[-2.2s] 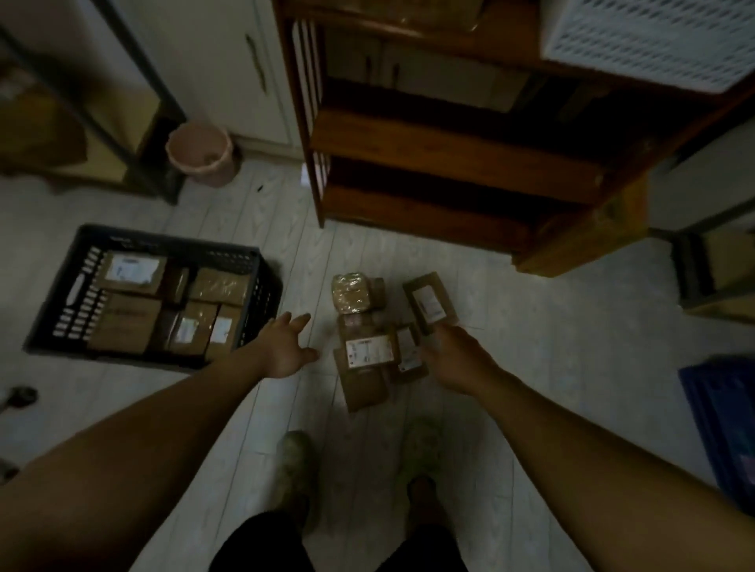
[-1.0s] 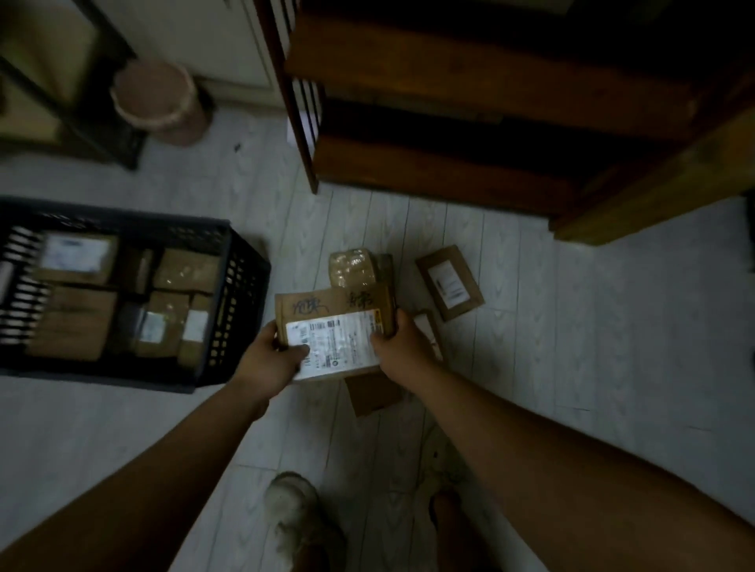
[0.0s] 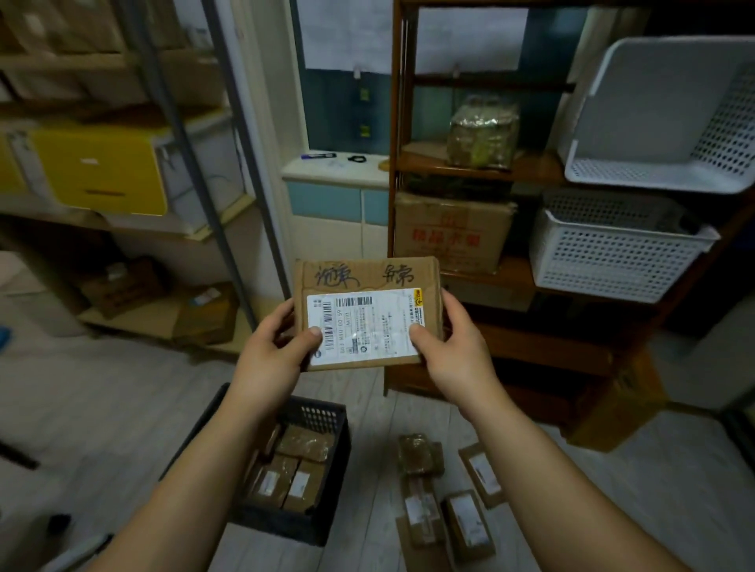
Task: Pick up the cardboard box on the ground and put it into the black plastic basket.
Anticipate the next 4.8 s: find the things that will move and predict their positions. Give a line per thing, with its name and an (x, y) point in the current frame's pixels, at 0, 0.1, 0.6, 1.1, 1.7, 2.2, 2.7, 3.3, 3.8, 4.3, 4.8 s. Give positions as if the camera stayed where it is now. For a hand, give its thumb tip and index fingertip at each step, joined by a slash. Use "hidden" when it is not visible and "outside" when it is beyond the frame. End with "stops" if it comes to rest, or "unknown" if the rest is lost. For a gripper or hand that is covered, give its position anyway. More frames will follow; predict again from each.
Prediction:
cardboard box with handwriting and white label: (368, 313) (345, 309) (149, 326) (184, 309) (241, 342) (281, 415) (289, 428) stops
left hand: (312, 329)/(298, 292) (292, 326)/(280, 288) (121, 344)/(110, 300) (149, 317)/(151, 288) (221, 349)/(225, 334) (266, 424)/(272, 402) (273, 437)/(276, 417) (238, 418)/(242, 394) (202, 376)/(206, 348) (229, 366)/(245, 324) (423, 474)/(425, 403)
right hand: (412, 324)/(424, 281) (390, 321)/(402, 279) (195, 350)/(189, 316) (208, 334)/(225, 301) (248, 358)/(270, 342) (289, 427)/(307, 407) (298, 436)/(308, 425) (282, 412)/(299, 408) (259, 359)/(287, 346) (295, 405)/(342, 382) (474, 551)/(522, 522)

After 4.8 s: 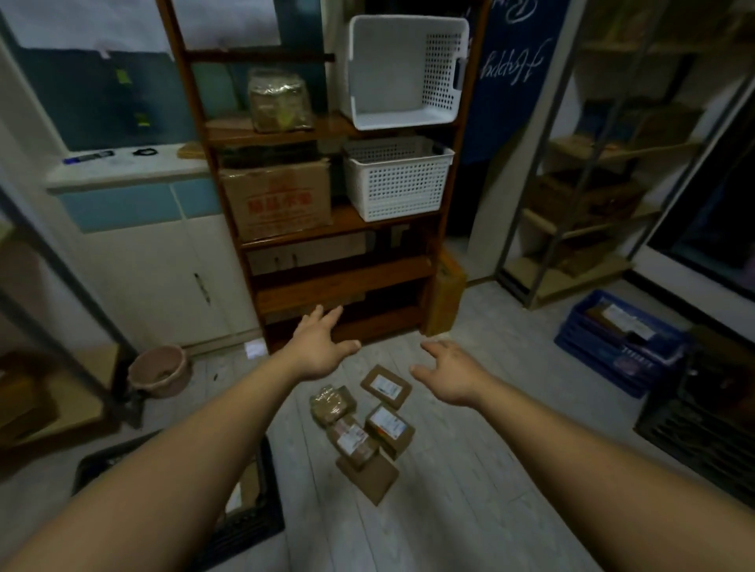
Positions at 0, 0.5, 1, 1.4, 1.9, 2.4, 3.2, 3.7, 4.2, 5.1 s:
cardboard box with white label and orange stripe: (388, 427) (388, 427) (388, 427) (388, 427) (388, 427) (390, 422) (387, 301) (368, 259) (222, 328) (91, 301)
left hand: (359, 340)/(337, 303) (372, 340)/(352, 320) (379, 336)/(363, 326) (406, 361)/(382, 356) (395, 420)/(385, 412) (395, 428)/(384, 425) (394, 310)/(366, 308) (374, 280)/(338, 269) (199, 363)/(176, 342) (94, 331)/(54, 307)
right hand: (407, 363)/(424, 339) (431, 338)/(441, 322) (433, 324)/(433, 321) (427, 337)/(422, 328) (403, 409)/(400, 398) (402, 423)/(397, 417) (409, 307)/(400, 293) (408, 273)/(390, 238) (266, 357)/(255, 297) (56, 364)/(115, 284)

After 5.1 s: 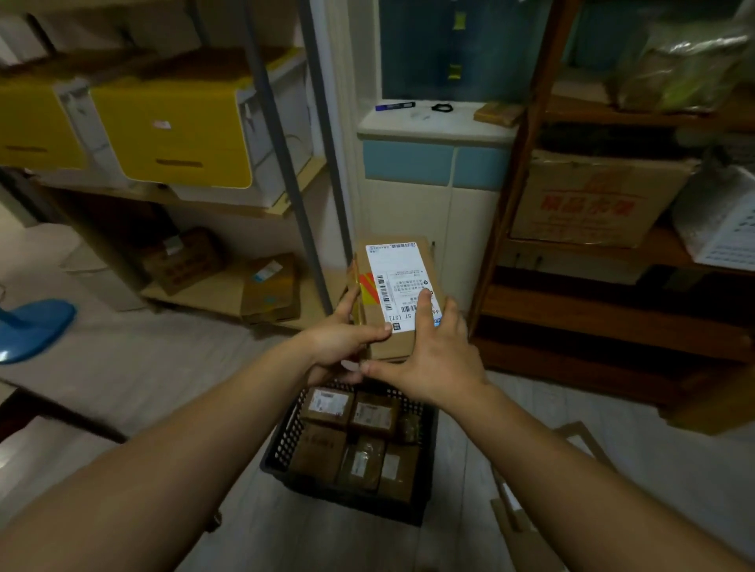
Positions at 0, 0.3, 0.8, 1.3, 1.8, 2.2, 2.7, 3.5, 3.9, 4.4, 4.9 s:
cardboard box with white label and orange stripe: (398, 295) (382, 303) (380, 397) (401, 426) (404, 430) (405, 426) (407, 430) stops
left hand: (392, 334)/(364, 284) (364, 303)/(368, 293) (341, 392)/(352, 361) (366, 431)/(380, 399) (362, 426)/(375, 400) (361, 427)/(376, 401) (361, 428)/(374, 402) (332, 403)/(342, 357) (392, 480)/(418, 403) outside/(657, 525) (657, 469)/(624, 412)
right hand: (360, 364)/(423, 284) (348, 352)/(407, 298) (352, 425)/(402, 396) (382, 447)/(414, 422) (385, 446)/(412, 424) (385, 441)/(408, 420) (385, 451)/(411, 427) (428, 441)/(466, 424) outside outside outside

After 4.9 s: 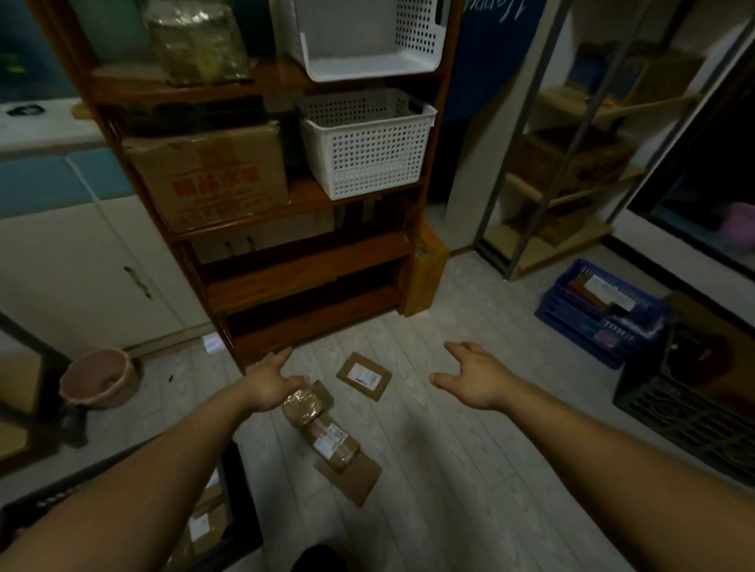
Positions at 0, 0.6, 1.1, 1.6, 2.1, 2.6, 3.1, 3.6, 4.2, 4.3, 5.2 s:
long cardboard box with red-printed tape: (332, 442) (332, 442) (332, 442) (331, 441) (298, 382) (249, 369) (7, 451) outside outside outside (137, 544)
left hand: (309, 374)/(287, 345) (297, 387)/(272, 381) (327, 439)/(312, 438) (328, 438)/(318, 441) (299, 394)/(276, 372) (221, 401)/(203, 386) outside outside outside outside (89, 561)/(87, 515)
right hand: (426, 373)/(447, 337) (379, 365)/(382, 349) (341, 427)/(343, 418) (336, 435)/(333, 425) (308, 374)/(310, 339) (281, 323)/(279, 308) outside/(43, 408) outside outside/(20, 468) outside/(28, 487) outside/(143, 530)

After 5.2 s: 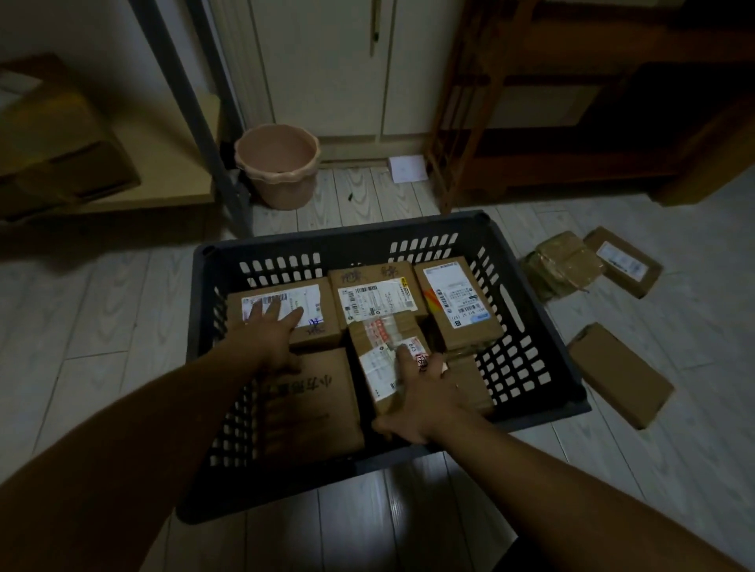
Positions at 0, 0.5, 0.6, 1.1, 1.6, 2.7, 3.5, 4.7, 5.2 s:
long cardboard box with red-printed tape: (394, 360) (383, 375) (383, 376) (388, 382) stops
flat plain cardboard box: (619, 374) (619, 374) (619, 374) (619, 374) (619, 374) (619, 374) (619, 374) (663, 337) outside
left hand: (305, 365)/(297, 301) (297, 365)/(301, 305) (297, 365)/(300, 305) (279, 339)/(260, 252) unknown
right hand: (375, 429)/(400, 344) (364, 441)/(393, 360) (357, 434)/(389, 359) (429, 336)/(469, 302) unknown

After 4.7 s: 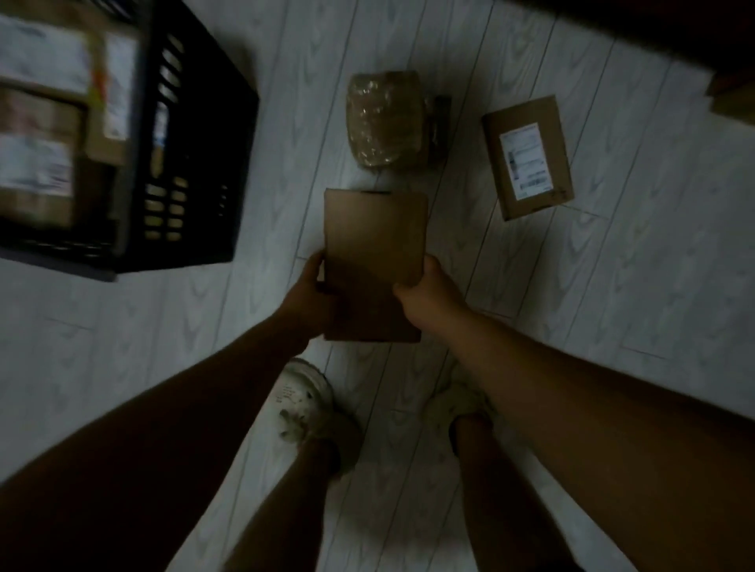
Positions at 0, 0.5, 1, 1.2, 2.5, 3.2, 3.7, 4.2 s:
flat plain cardboard box: (374, 265) hidden hidden hidden hidden outside outside outside

